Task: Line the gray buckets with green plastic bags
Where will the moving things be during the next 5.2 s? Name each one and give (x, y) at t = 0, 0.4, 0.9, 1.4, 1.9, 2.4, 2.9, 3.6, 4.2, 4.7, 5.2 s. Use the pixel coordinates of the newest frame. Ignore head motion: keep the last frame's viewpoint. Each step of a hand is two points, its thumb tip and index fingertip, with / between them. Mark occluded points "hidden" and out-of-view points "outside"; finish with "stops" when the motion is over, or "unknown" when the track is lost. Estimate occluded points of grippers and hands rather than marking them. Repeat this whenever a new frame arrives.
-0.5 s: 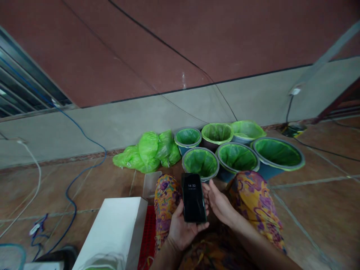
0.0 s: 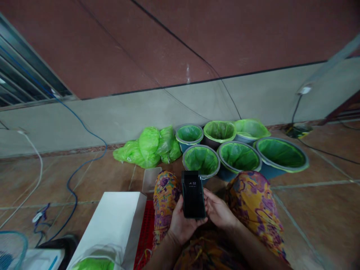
right hand: (203, 191)/(200, 192) (203, 191)/(203, 195) (203, 191)/(204, 195) (204, 191)/(204, 195) (203, 191)/(203, 196) (202, 190)/(199, 192) (196, 203)/(196, 191) (204, 190)/(199, 191) (208, 195)/(205, 194) (207, 196)/(203, 199) (208, 196)/(202, 199)

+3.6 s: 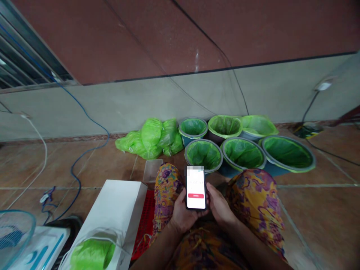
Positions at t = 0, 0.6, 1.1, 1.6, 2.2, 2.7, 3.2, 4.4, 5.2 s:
right hand: (206, 184)/(200, 185) (210, 189)/(206, 188) (209, 190)/(204, 192) (210, 190)/(203, 193) (209, 190)/(204, 191) (210, 190)/(207, 186) (211, 189)/(208, 182) (205, 191)/(201, 184) (203, 192)/(199, 185)

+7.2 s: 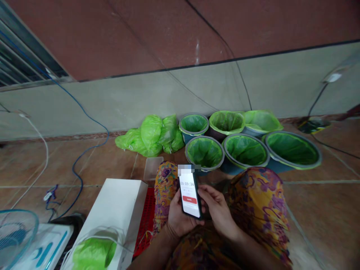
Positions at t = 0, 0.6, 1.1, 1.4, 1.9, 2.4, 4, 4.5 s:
black smartphone: (190, 194) (188, 193) (194, 188) (196, 188) stops
left hand: (184, 190)/(199, 195) (181, 189)/(200, 195) (185, 188)/(201, 190) (187, 188)/(202, 191) stops
right hand: (198, 190)/(195, 192) (198, 189)/(196, 188) (203, 186)/(202, 190) (204, 186)/(202, 191) (206, 186)/(202, 191) (205, 187)/(201, 189) (207, 188)/(202, 185) (208, 189)/(203, 184)

